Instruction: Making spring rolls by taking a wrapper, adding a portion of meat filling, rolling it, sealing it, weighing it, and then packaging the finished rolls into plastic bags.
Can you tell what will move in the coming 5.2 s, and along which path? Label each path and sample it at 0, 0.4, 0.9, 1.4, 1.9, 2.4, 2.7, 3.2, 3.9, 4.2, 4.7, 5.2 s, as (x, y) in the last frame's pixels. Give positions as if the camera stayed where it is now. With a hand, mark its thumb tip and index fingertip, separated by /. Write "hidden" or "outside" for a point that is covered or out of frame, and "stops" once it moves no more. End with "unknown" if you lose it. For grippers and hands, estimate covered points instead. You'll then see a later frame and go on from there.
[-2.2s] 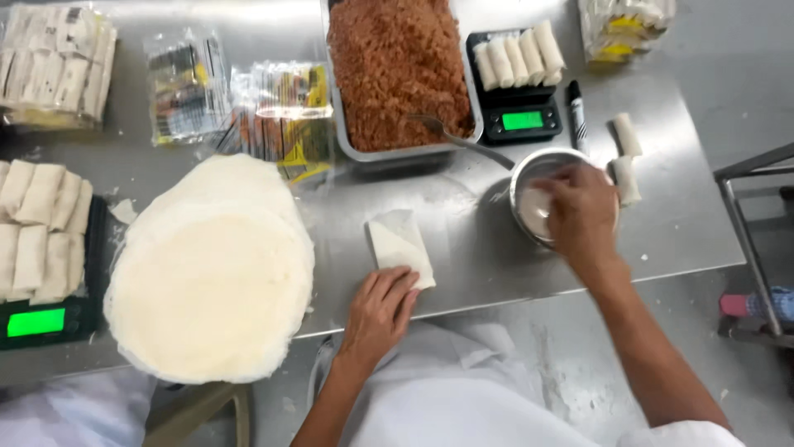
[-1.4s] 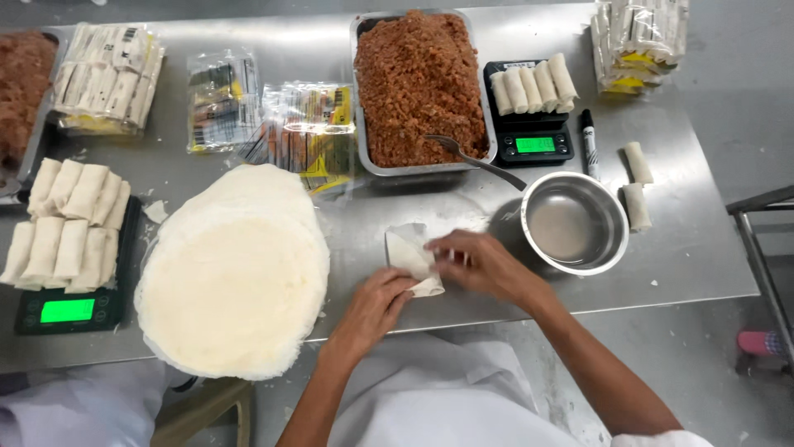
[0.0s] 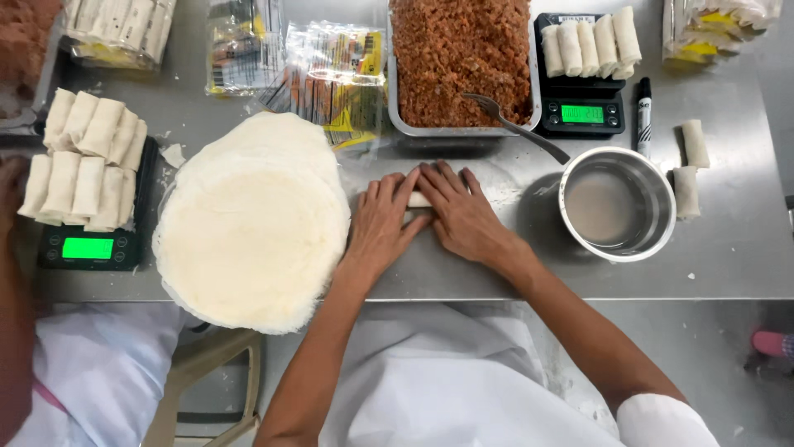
white spring roll: (419, 200) (475, 131) (604, 45) stops
spring roll wrapper with meat filling: hidden hidden hidden (420, 223) (437, 199) (448, 208) (440, 218) (443, 246) (472, 215) (454, 206) (416, 221) (416, 221)
thin round wrapper: hidden hidden hidden hidden hidden hidden (405, 221) (419, 200) (222, 233) (233, 247) stops
metal fork: (519, 128) (519, 128) (519, 128) (519, 128) (519, 128) (519, 128) (519, 128) (519, 128) (519, 128) (519, 128) (501, 119) (501, 119)
left hand: (426, 216)/(418, 169) (379, 185)/(366, 156) (247, 201)/(242, 199) (331, 224)/(368, 217) (412, 245)/(407, 231) (415, 262)/(413, 238) (406, 240)/(397, 220) (406, 227)/(396, 198) (258, 237)/(154, 212) (414, 190)/(421, 180) (427, 277)/(418, 273) (417, 264)/(396, 226)
right hand: (439, 219)/(415, 177) (489, 141)/(494, 133) (527, 114)/(529, 92) (454, 202)/(456, 190) (421, 254)/(421, 251) (430, 228)/(429, 210) (444, 230)/(433, 228) (446, 218)/(436, 215) (458, 197)/(498, 223) (500, 177)/(494, 160) (522, 132)/(531, 113) (531, 122)/(519, 119)

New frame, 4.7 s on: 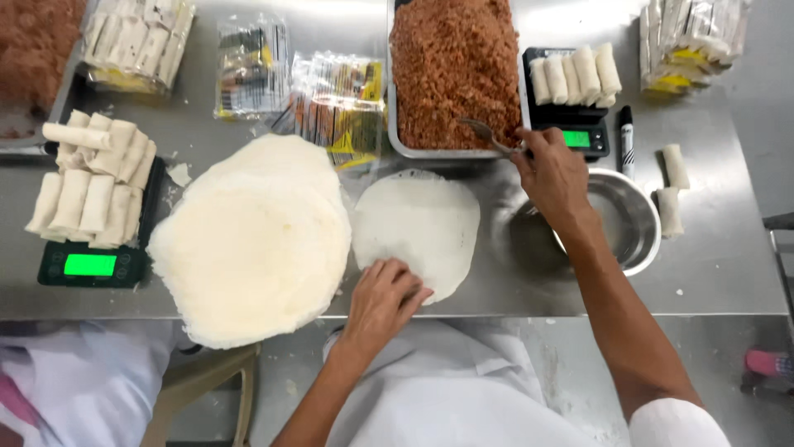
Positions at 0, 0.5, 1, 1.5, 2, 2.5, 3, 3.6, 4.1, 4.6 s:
spring roll wrapper with meat filling: (417, 233) (417, 233) (417, 233) (417, 233) (417, 233) (414, 212) (426, 214) (407, 238) (420, 248) (425, 247)
metal fork: (494, 140) (495, 141) (448, 248) (469, 245) (508, 151) stops
left hand: (426, 290)/(417, 285) (416, 277)/(396, 240) (423, 281)/(380, 225) (413, 279)/(400, 258) (422, 267)/(413, 263) (406, 226)/(409, 217) (436, 257)/(436, 239) (394, 268)/(406, 251) (443, 291)/(432, 260) (424, 289)/(429, 258)
right hand: (514, 152)/(521, 135) (522, 143)/(510, 141) (480, 252)/(463, 249) (507, 250)/(489, 247) (461, 217)/(447, 208) (422, 237)/(415, 232) (456, 247)/(465, 236) (444, 276)/(427, 266) (585, 220)/(566, 205) (439, 219)/(406, 214)

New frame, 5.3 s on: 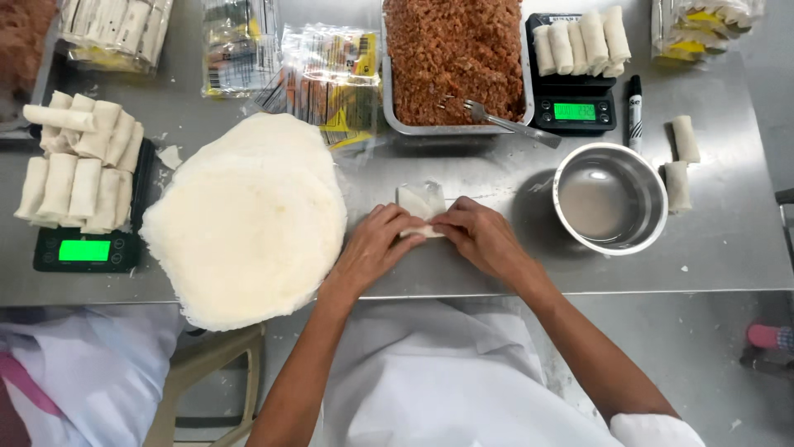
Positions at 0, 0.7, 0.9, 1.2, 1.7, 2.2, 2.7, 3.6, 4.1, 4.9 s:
spring roll wrapper with meat filling: (422, 214) (414, 195) (413, 186) (426, 203) (613, 5) (580, 47) stops
spring roll wrapper with meat filling: hidden hidden hidden hidden hidden hidden (386, 271) (454, 214) (461, 222) (444, 253)
thin round wrapper: (238, 240) (238, 240) (238, 240) (238, 240) (238, 240) (263, 235) hidden hidden hidden hidden
left hand: (425, 235)/(423, 226) (409, 212)/(413, 187) (407, 201)/(412, 158) (430, 205)/(438, 189) (255, 185)/(209, 154) (246, 178)/(237, 182) (335, 254)/(336, 229) (408, 237)/(399, 213) (412, 242)/(415, 229) (404, 219)/(407, 211)
right hand: (439, 230)/(433, 226) (441, 244)/(414, 195) (417, 201)/(407, 162) (435, 211)/(427, 199) (597, 16)/(612, 7) (455, 229)/(447, 219) (448, 233)/(447, 231) (429, 267)/(430, 255) (456, 216)/(453, 206) (450, 222)/(443, 219)

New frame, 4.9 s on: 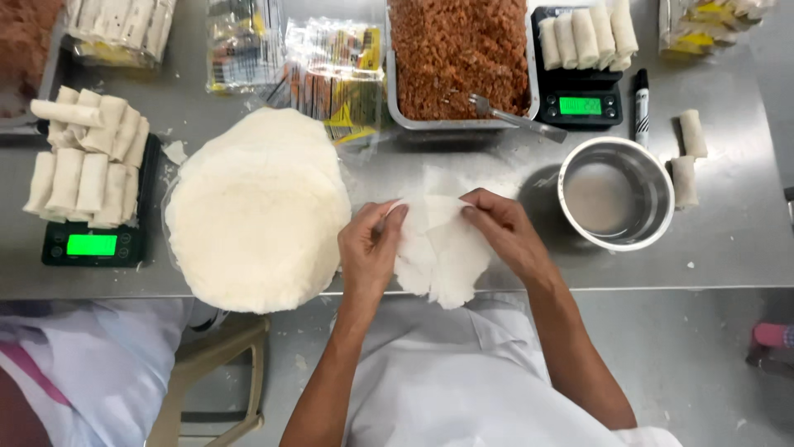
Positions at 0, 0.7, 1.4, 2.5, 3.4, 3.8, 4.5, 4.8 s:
spring roll wrapper with meat filling: (447, 243) (489, 187) (428, 207) (428, 207) (428, 207) (430, 190) (409, 186) (418, 209)
thin creased round wrapper: (416, 236) (252, 222) stops
metal fork: (516, 119) (516, 119) (516, 119) (464, 217) (502, 98) (512, 116) stops
left hand: (407, 209)/(410, 200) (221, 218)/(160, 195) (436, 279)/(430, 258) (434, 252)/(398, 189) (424, 250)/(417, 251) (427, 228)/(421, 210) (435, 238)/(427, 210) (397, 237)/(405, 227)
right hand: (453, 212)/(446, 209) (497, 166)/(495, 171) (507, 174)/(494, 167) (499, 221)/(480, 210) (523, 102)/(510, 91) (435, 227)/(429, 221) (454, 221)/(439, 203) (452, 242)/(436, 237)

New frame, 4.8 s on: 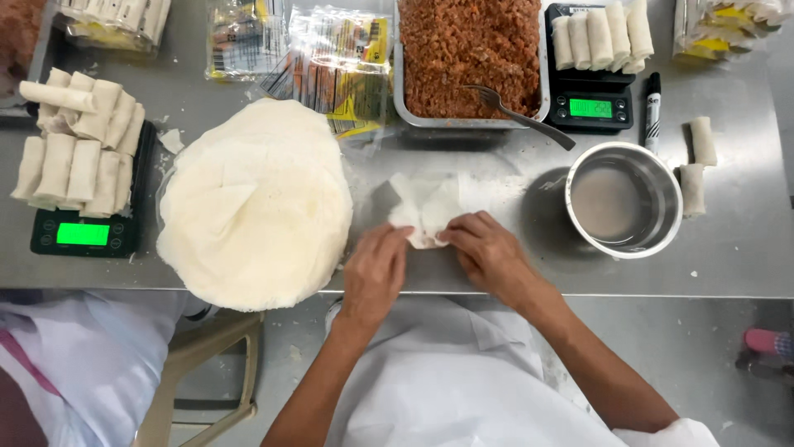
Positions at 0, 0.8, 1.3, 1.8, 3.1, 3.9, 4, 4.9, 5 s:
spring roll wrapper with meat filling: (424, 211) (437, 221) (440, 211) (446, 203) (508, 168) (688, 17) (672, 6) outside (769, 136)
left hand: (402, 239)/(411, 229) (449, 273)/(444, 243) (440, 238)/(442, 230) (441, 223)/(438, 217) (523, 174)/(523, 161) outside outside outside outside
right hand: (457, 246)/(442, 240) (479, 190)/(445, 184) (453, 238)/(446, 224) (454, 221)/(450, 214) (500, 189)/(499, 178) (687, 12)/outside (663, 7)/outside (791, 109)/outside (753, 136)/(774, 122)

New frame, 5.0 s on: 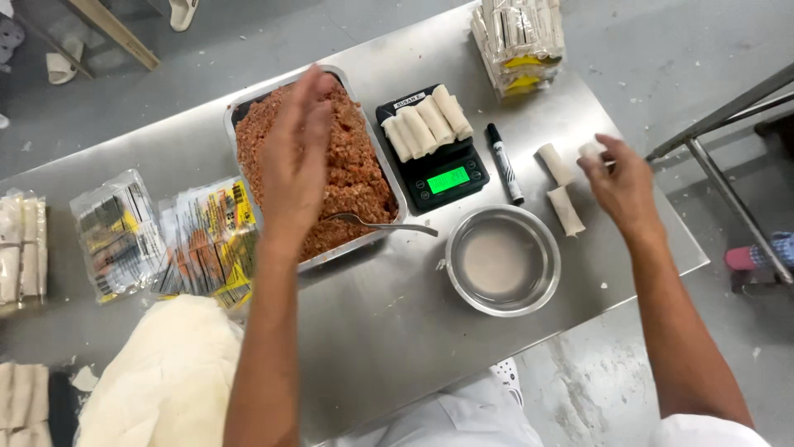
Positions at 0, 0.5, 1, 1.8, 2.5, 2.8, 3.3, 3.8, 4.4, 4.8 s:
white spring roll: (435, 120) (435, 120) (435, 120) (435, 120) (435, 120) (435, 120) (435, 120) (435, 120) (430, 112) (418, 139)
spring roll wrapper with meat filling: (418, 129) (418, 129) (418, 129) (418, 129) (418, 129) (418, 129) (427, 126) (433, 151) (393, 172) (396, 160)
spring roll wrapper with meat filling: (592, 154) (582, 173) stops
clear plastic bag with yellow print: (211, 240) (213, 236) (188, 246) (374, 338) (386, 321) (326, 339) stops
white spring roll: (452, 110) (452, 110) (452, 110) (452, 110) (452, 110) (452, 110) (462, 99) (448, 134) (406, 161) (409, 151)
left hand: (322, 112)/(315, 68) (238, 276)/(234, 277) (191, 284)/(194, 291) (348, 398)/(358, 381) (338, 355)/(324, 337) (354, 274)/(338, 257) (431, 121)/(416, 100) (434, 142)/(430, 114) (401, 149)/(395, 133) (413, 138)/(405, 121)
right hand: (580, 158)/(593, 136) (620, 163)/(610, 155) (352, 290)/(337, 263) (388, 437)/(362, 435) (402, 387)/(357, 354) (482, 250)/(472, 253) (454, 94)/(459, 81) (445, 146)/(447, 116) (422, 122)/(436, 93) (415, 155)/(412, 128)

